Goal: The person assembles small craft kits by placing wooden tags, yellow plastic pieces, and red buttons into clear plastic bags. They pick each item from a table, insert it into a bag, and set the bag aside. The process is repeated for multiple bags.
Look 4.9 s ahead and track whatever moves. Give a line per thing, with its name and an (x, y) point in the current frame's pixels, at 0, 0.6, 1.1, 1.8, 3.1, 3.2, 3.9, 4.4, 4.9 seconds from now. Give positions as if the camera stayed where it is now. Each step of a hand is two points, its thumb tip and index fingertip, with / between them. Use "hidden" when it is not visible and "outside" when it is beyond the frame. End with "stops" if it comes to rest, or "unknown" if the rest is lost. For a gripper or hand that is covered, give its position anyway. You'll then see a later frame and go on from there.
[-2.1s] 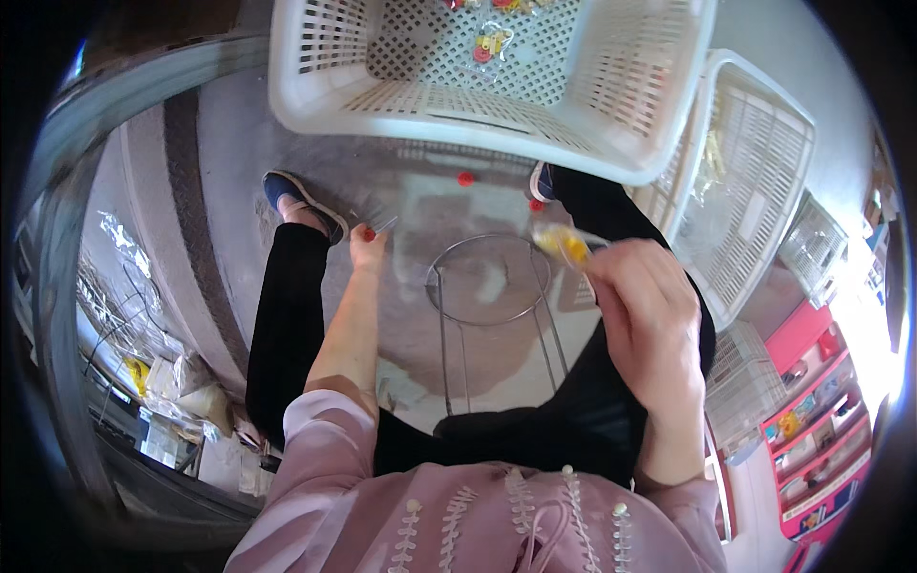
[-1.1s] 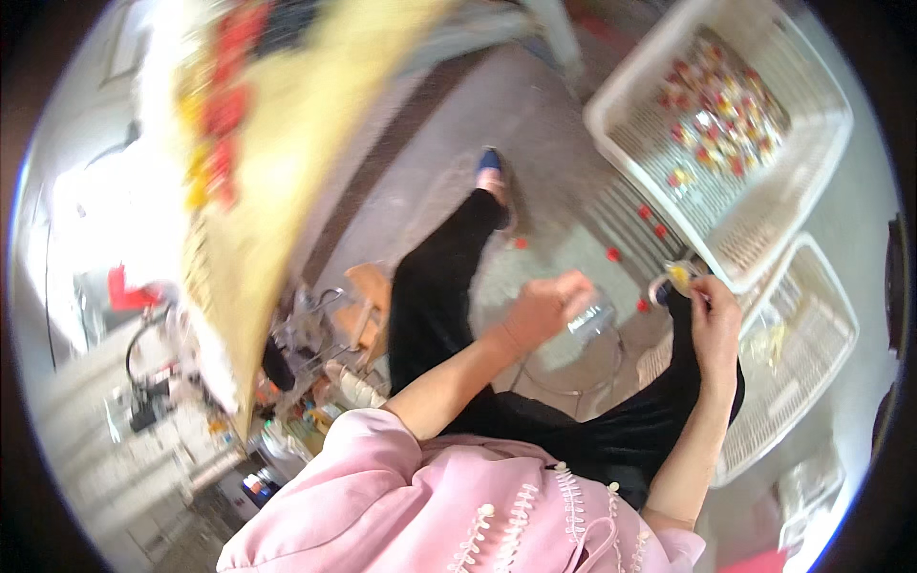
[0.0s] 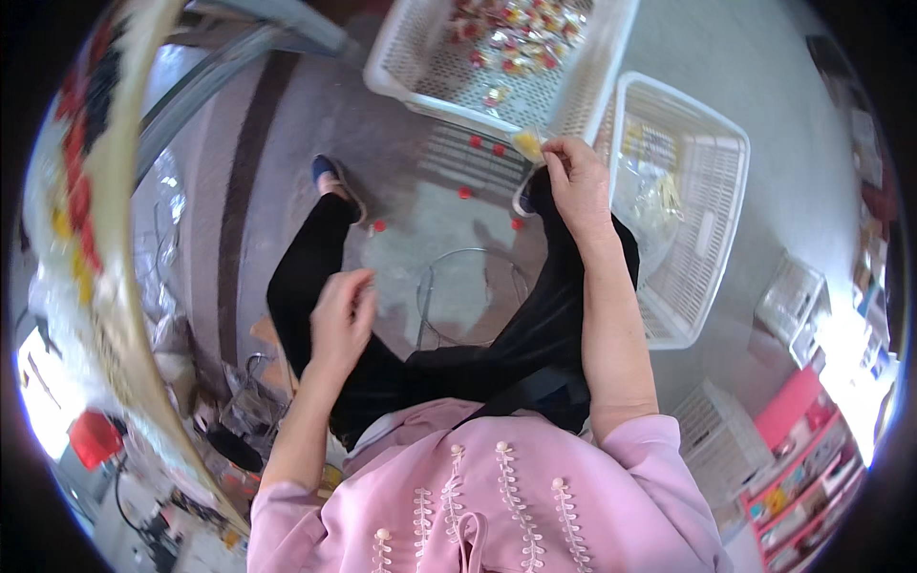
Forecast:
clear zip bag with yellow parts: (529, 145) (577, 163) (586, 167) (580, 181) (581, 191) (579, 189) (578, 190) (571, 190) (580, 207)
red plastic button: (464, 193) (464, 193) (464, 193) (503, 166) hidden hidden hidden hidden hidden
left hand: (367, 294)/(365, 276) (512, 246)/(513, 255) (483, 230)/(477, 234) (508, 179)/(508, 172) (483, 155)/(475, 153) (485, 158)/(478, 154) (422, 203)/(421, 205) (388, 221)/(384, 232) (507, 172)/(506, 167)
right hand: (548, 155)/(548, 149) (596, 177)/(603, 170) (600, 167)/(604, 175) (584, 174)/(603, 190) (586, 200)/(591, 193) (583, 198)/(589, 191) (578, 193)/(595, 195) (569, 194)/(591, 197) (589, 198)/(604, 199)

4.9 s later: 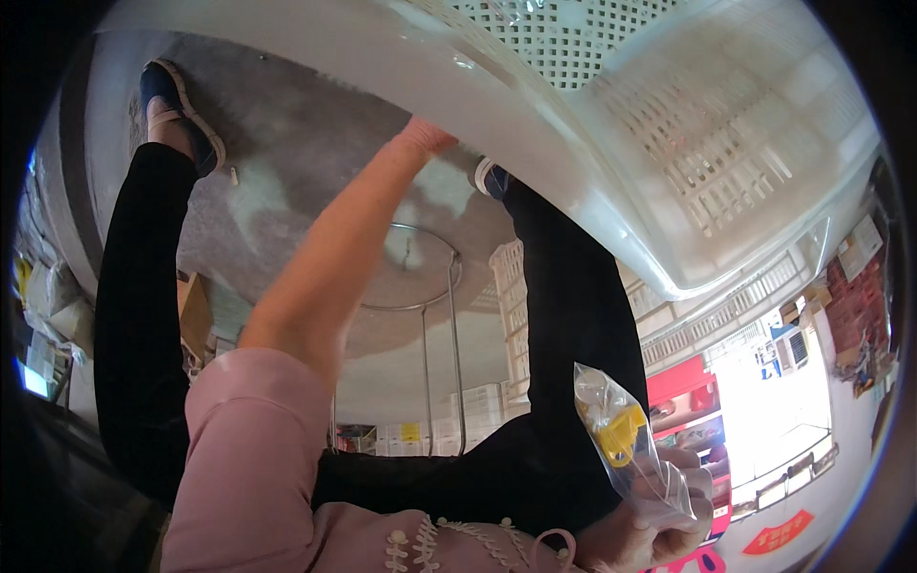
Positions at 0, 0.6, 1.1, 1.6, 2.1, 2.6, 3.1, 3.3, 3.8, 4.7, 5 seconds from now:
clear zip bag with yellow parts: (622, 437) (635, 443) (610, 433) (621, 364) (502, 429) (387, 562) outside outside hidden hidden hidden
left hand: (486, 107)/(487, 95) (468, 85)/(463, 79) (453, 110)/(443, 96) (402, 251)/(398, 244) unknown
right hand: (645, 471)/(661, 473) (632, 494)/(655, 486) (616, 503)/(640, 489) (631, 395)/(634, 388) (530, 435)/(532, 431) (410, 555)/(414, 561) outside outside unknown

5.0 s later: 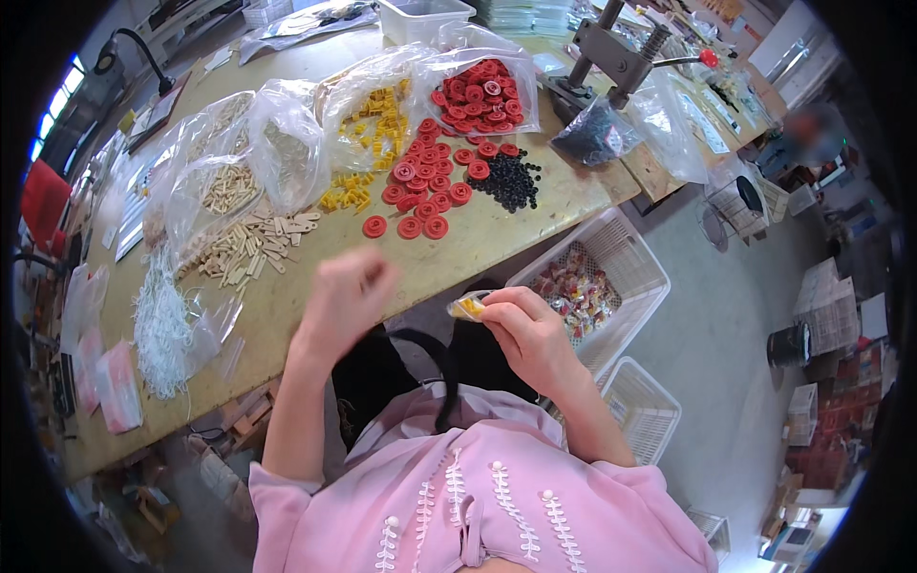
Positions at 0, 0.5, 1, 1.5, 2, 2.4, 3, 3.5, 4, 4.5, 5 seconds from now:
clear zip bag with yellow parts: (468, 307) (484, 330) (449, 319) (441, 329) (478, 328) (473, 329) (491, 316) (465, 325) (440, 349) (450, 347) (523, 324)
red plastic button: (374, 226) (372, 226) (388, 236) (441, 313) (460, 324) (472, 331) (490, 317) (463, 325) (439, 349) hidden hidden
left hand: (393, 279)/(387, 273) (377, 219)/(372, 204) (395, 249)/(387, 230) (435, 331)/(443, 303) (461, 334)/(471, 322) (499, 217)/(488, 206) (490, 229)/(491, 220) (450, 344)/(455, 309) (419, 338)/(421, 338) (439, 340)/(435, 335) (370, 360)/(367, 360)
right hand: (485, 323)/(487, 315) (499, 343)/(502, 335) (471, 339)/(462, 327) (457, 345)/(438, 325) (474, 351)/(470, 337) (486, 349)/(484, 338) (499, 340)/(500, 324) (476, 345)/(473, 332) (462, 333)/(460, 327) (451, 337)/(451, 329) (550, 315)/(543, 310)

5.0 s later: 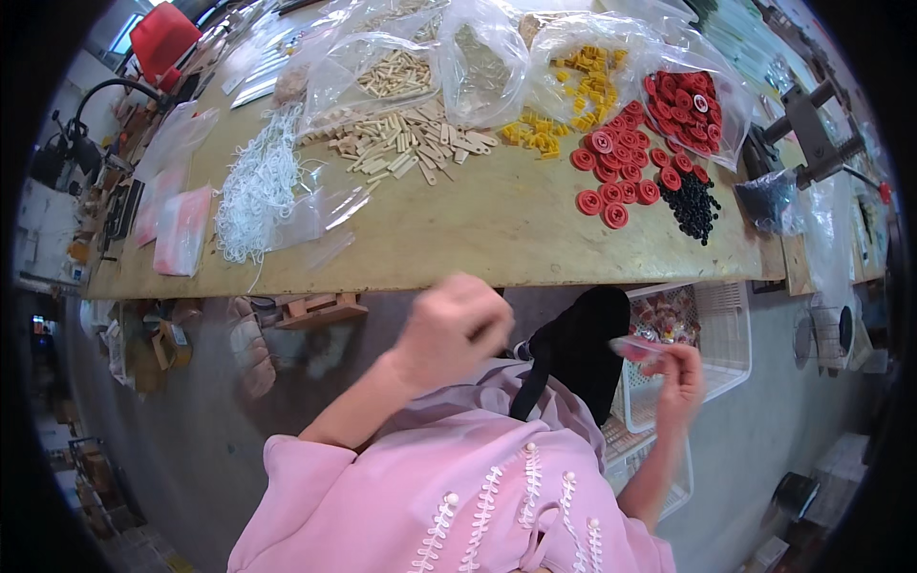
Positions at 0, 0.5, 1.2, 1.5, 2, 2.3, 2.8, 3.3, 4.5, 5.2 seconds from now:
small clear zip bag: (340, 203) (332, 216) (443, 233) (442, 232) (449, 235) (447, 235) (441, 235) (433, 224) (508, 342) (547, 348)
left hand: (492, 316)/(490, 315) (339, 224)/(337, 215) (404, 223)/(401, 224) (400, 224)/(397, 226) (409, 224)/(406, 224) (408, 223)/(405, 223) (401, 226)/(398, 221) (393, 217)/(392, 209) (472, 355)/(483, 347) (519, 376)/(533, 358)
right hand: (667, 356)/(663, 348) (621, 358)/(619, 349) (549, 334)/(535, 335) (553, 344)/(543, 347) (505, 349)/(498, 352) (510, 354)/(502, 355) (493, 369)/(489, 368) (503, 377)/(499, 372) (502, 370)/(496, 373) (535, 365)/(525, 366)

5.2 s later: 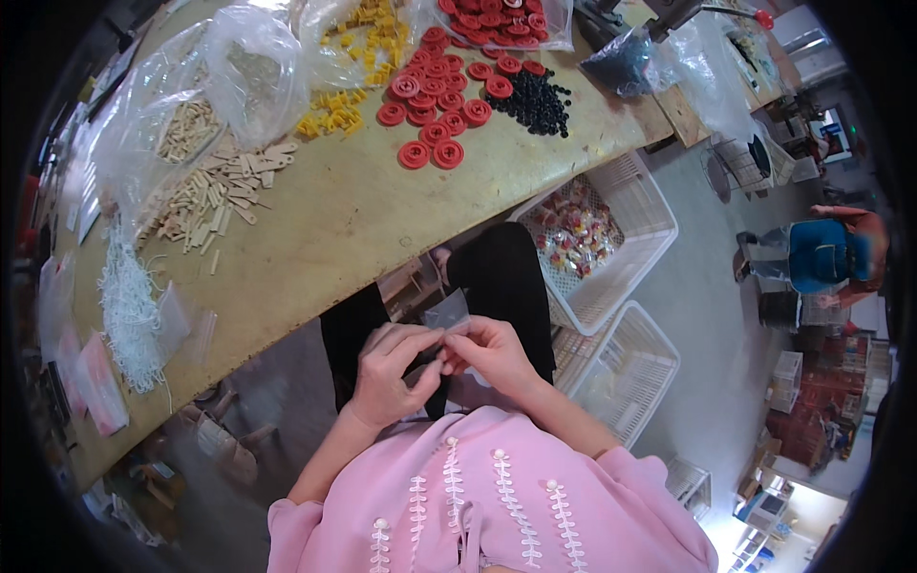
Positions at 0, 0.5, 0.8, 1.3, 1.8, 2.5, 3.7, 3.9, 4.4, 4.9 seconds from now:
small clear zip bag: (447, 318) (435, 355) (444, 370) (433, 396) (408, 388) (362, 346) (354, 352) (358, 367) (335, 345) (335, 349)
white string: hidden hidden hidden hidden hidden (120, 322) (352, 357) (359, 374) (334, 347) hidden
left hand: (436, 357)/(439, 335) (419, 357)/(416, 359) (435, 388)/(433, 386) (429, 415)/(420, 416) (395, 410)/(392, 406) (122, 330)/(118, 319) (237, 330)/(236, 314) (165, 264)/(161, 262) (171, 229)/(167, 223) (187, 246)/(180, 238)
right hand: (447, 336)/(439, 341) (435, 362)/(442, 370) (445, 351)/(448, 376) (449, 398)/(440, 392) (436, 386)/(421, 386) (393, 349)/(374, 346) (390, 355)/(364, 350) (391, 357)/(365, 356) (367, 349)/(348, 348) (367, 355)/(352, 349)

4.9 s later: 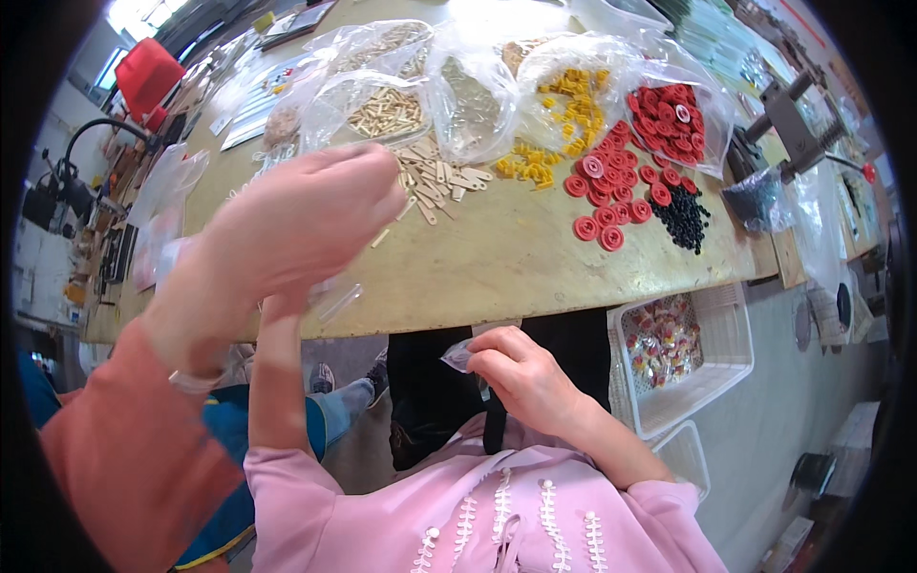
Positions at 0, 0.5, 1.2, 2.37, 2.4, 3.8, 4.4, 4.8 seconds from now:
small clear zip bag: (460, 357) (477, 362) (479, 352) (489, 356) (489, 356) (519, 345) (539, 341) (547, 342)
short wooden dowel: (380, 238) (389, 244) (400, 251) hidden hidden hidden hidden hidden
left hand: (354, 208)/(351, 198) (465, 367)/(475, 354) (398, 263)/(391, 261) (418, 219)/(413, 211) (422, 221)/(417, 211) (502, 333)/(501, 326) (490, 122)/(482, 112) (482, 148)/(474, 137)
right hand: (484, 374)/(477, 363) (483, 390)/(477, 372) (498, 378)/(495, 363) (506, 378)/(501, 363) (506, 378)/(501, 363) (530, 370)/(526, 357) (556, 366)/(554, 352) (563, 363)/(562, 351)

